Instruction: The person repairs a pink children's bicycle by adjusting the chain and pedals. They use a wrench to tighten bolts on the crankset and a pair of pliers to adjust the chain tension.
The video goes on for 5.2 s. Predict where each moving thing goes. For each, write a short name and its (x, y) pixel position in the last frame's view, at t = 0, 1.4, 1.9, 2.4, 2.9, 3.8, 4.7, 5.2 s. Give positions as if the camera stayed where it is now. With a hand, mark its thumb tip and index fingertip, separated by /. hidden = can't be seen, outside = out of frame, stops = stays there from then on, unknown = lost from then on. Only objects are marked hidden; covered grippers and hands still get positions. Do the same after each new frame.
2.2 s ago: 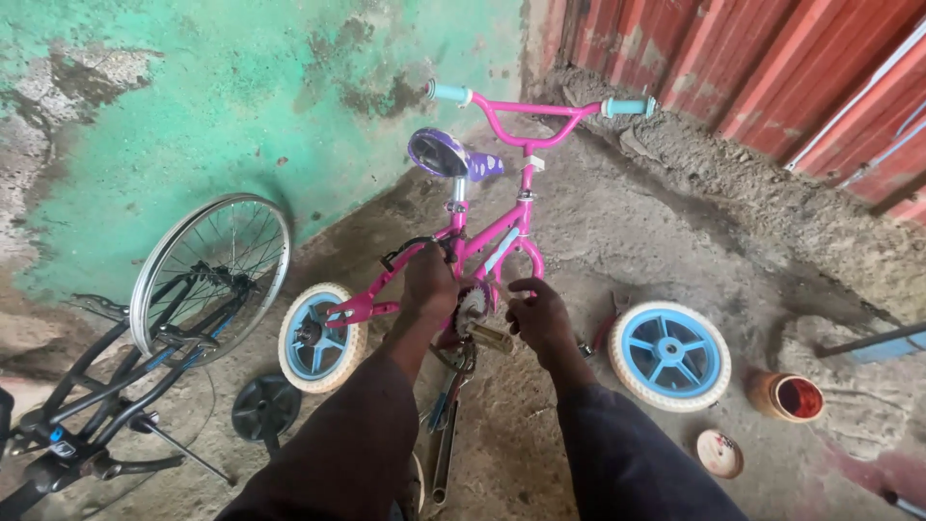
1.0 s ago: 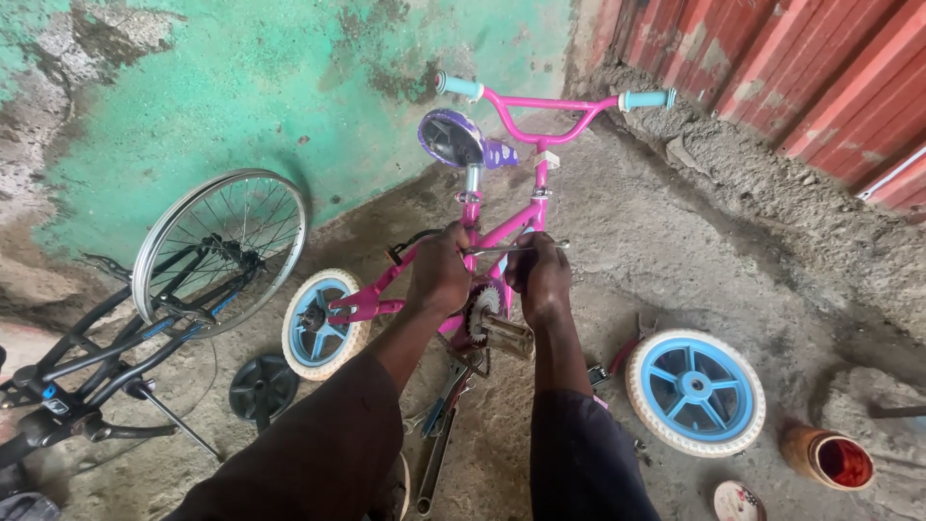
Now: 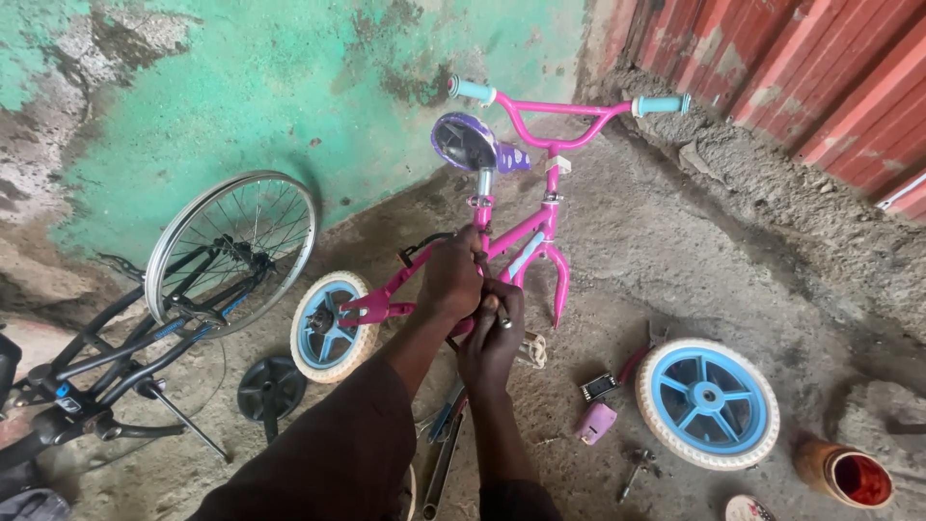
silver wrench: (496, 301) (520, 247) (525, 263) (518, 313) (529, 265) (507, 270) (516, 265) (517, 272)
right hand: (495, 297)/(476, 283) (549, 230)/(528, 237) (558, 260)/(524, 263) (542, 315)/(511, 305) (562, 263)/(534, 264) (520, 269)/(501, 273) (499, 263)/(486, 262) (482, 266)/(482, 265)

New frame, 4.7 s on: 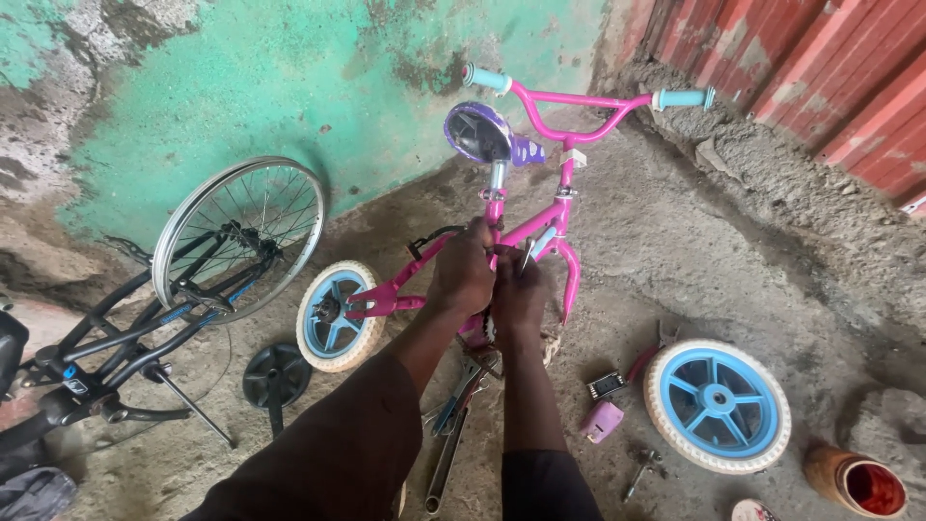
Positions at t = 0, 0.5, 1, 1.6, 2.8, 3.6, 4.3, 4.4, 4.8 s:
pink children's bicycle: (496, 234) (496, 233) (493, 234) (481, 238) (528, 252) (564, 264) (581, 279) (586, 280) (606, 276)
silver wrench: (527, 258) (528, 265) (523, 267) (502, 278) (586, 312) (651, 333) (618, 353) (610, 358) (616, 352)
left hand: (489, 259)/(492, 246) (494, 257)/(486, 243) (488, 254)/(478, 242) (465, 239)/(478, 267) (536, 260)/(566, 290) (568, 294)/(562, 311) (608, 321)/(539, 301) (603, 335)/(528, 293) (577, 327)/(519, 282)
right hand: (509, 256)/(495, 254) (491, 258)/(491, 258) (502, 265)/(495, 260) (502, 293)/(496, 274) (561, 314)/(567, 318) (614, 330)/(613, 338) (612, 343)/(591, 353) (598, 342)/(568, 357) (598, 338)/(568, 340)

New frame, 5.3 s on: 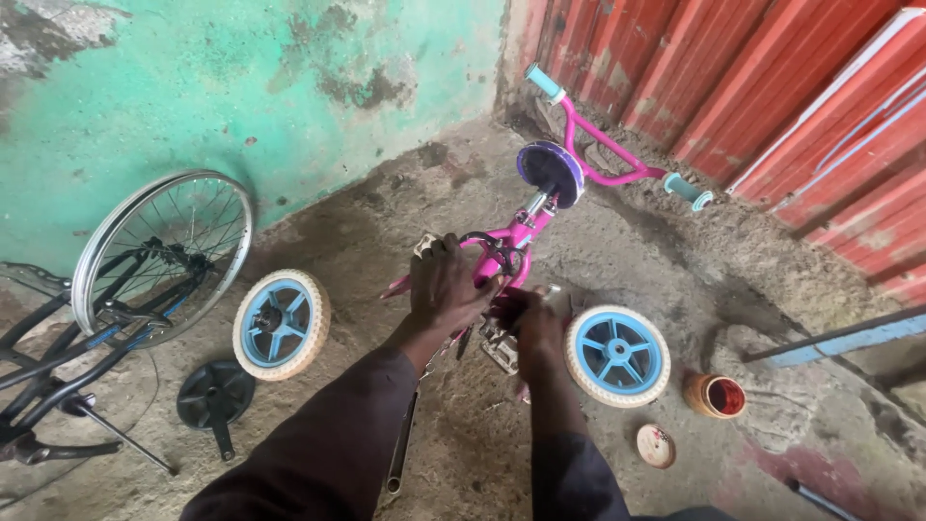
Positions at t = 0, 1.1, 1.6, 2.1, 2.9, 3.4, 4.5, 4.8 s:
silver wrench: (547, 292) hidden hidden (543, 424) (522, 403) stops
red-handled pliers: (561, 320) (561, 320) (561, 320) (561, 320) (570, 301) (565, 282) (497, 333) (489, 326)
left hand: (494, 281)/(453, 250) (486, 273)/(455, 246) (489, 276)/(458, 247) (494, 277)/(461, 246) (474, 277)/(445, 251) (472, 278)/(440, 258) (488, 277)/(459, 257) (490, 277)/(460, 257)
right hand: (538, 291)/(509, 290) (510, 253)/(509, 290) (514, 251)/(511, 280) (531, 384)/(531, 387) (554, 331)/(554, 337) (585, 299)/(576, 310) (524, 356)/(518, 349) (518, 347)/(516, 348)

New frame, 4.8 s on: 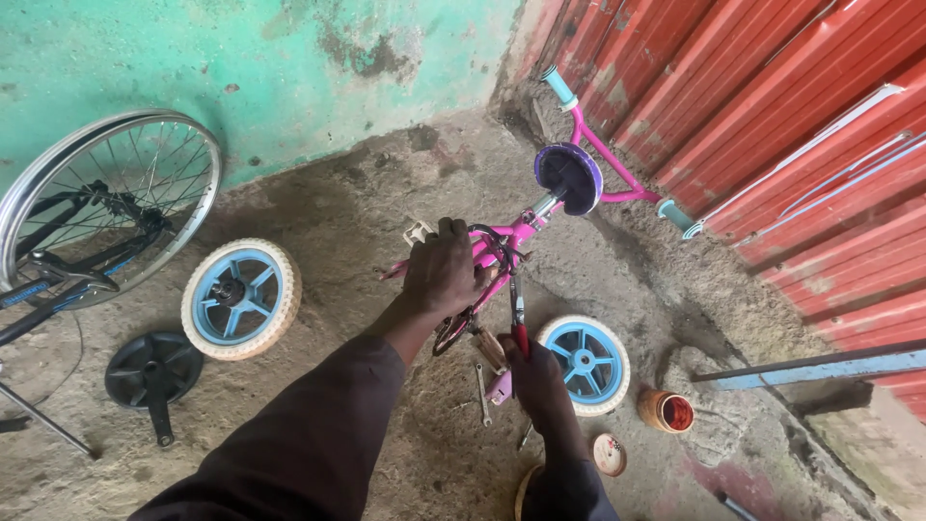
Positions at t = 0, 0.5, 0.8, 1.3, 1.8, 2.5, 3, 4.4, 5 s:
red-handled pliers: (518, 318) (503, 313) (495, 313) (547, 310) (518, 313) (504, 305) (510, 293) (507, 299) (545, 345)
left hand: (485, 264)/(455, 237) (485, 271)/(458, 238) (484, 271)/(459, 239) (482, 266)/(459, 243) (481, 265)/(462, 243) (483, 264)/(465, 244) (486, 265)/(467, 245) (498, 265)/(474, 241) (502, 274)/(473, 241)
right hand: (507, 342)/(501, 342) (499, 324)/(479, 339) (507, 313)/(473, 325) (541, 337)/(546, 336) (517, 326)/(504, 343) (500, 321)/(480, 331) (510, 296)/(494, 311) (504, 320)/(499, 325) (554, 335)/(533, 347)

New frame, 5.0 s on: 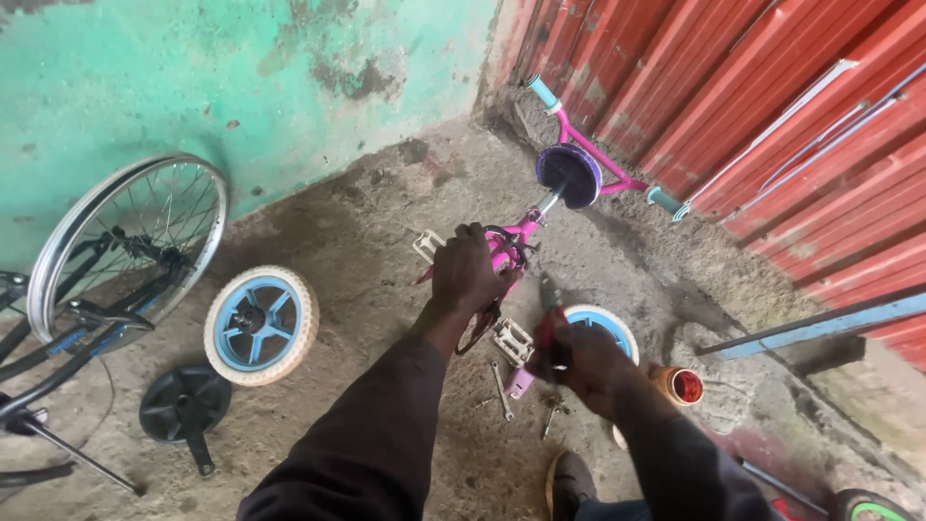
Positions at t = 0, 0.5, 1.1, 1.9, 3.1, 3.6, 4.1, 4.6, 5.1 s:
pink children's bicycle: (515, 236) (545, 242) (544, 236) (542, 234) (544, 234) (538, 231) (531, 234) stops
silver wrench: (501, 391) (501, 391) (501, 391) (501, 391) (501, 391) (501, 391) (501, 391) (500, 404) (572, 294)
red-handled pliers: (551, 314) (627, 289) (616, 279) (571, 291) (562, 291) (520, 395) (469, 456) (463, 461) (463, 461)
left hand: (504, 268)/(474, 240) (515, 274)/(480, 251) (530, 275)/(481, 246) (517, 272)/(479, 241) (523, 287)/(490, 225) (510, 283)/(485, 226) (505, 290)/(476, 232) (510, 295)/(481, 228) (512, 293)/(483, 225)
right hand: (558, 316)/(541, 330) (620, 298)/(596, 297) (610, 282)/(589, 288) (561, 298)/(548, 309) (551, 310)/(548, 323) (539, 431)/(544, 429) (487, 448)/(491, 445) (499, 405)/(506, 406) (567, 291)/(565, 301)

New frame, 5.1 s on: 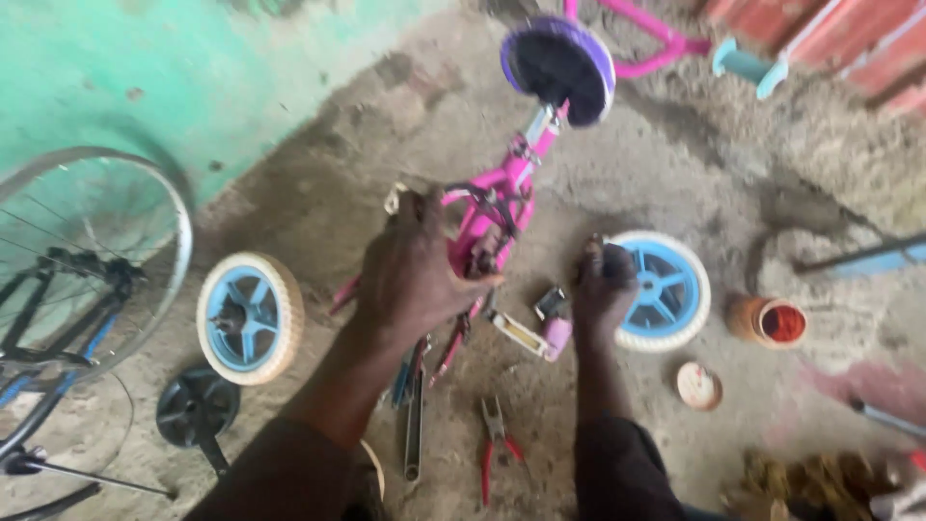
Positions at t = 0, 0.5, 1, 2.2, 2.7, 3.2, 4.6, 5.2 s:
silver wrench: (598, 249) (533, 208) (529, 225) (548, 264) (582, 254) (563, 244) (501, 253) (548, 262)
left hand: (494, 275)/(437, 184) (490, 287)/(434, 207) (476, 272)/(444, 220) (487, 282)/(418, 199) (504, 277)/(430, 214) (496, 270)/(443, 221) (477, 242)/(451, 216) (503, 273)/(442, 215)
right hand: (592, 243)/(590, 258) (550, 217)/(547, 203) (524, 221)/(530, 217) (551, 270)/(542, 262) (579, 275)/(569, 256) (581, 242)/(575, 244) (487, 253)/(512, 234) (554, 265)/(567, 261)

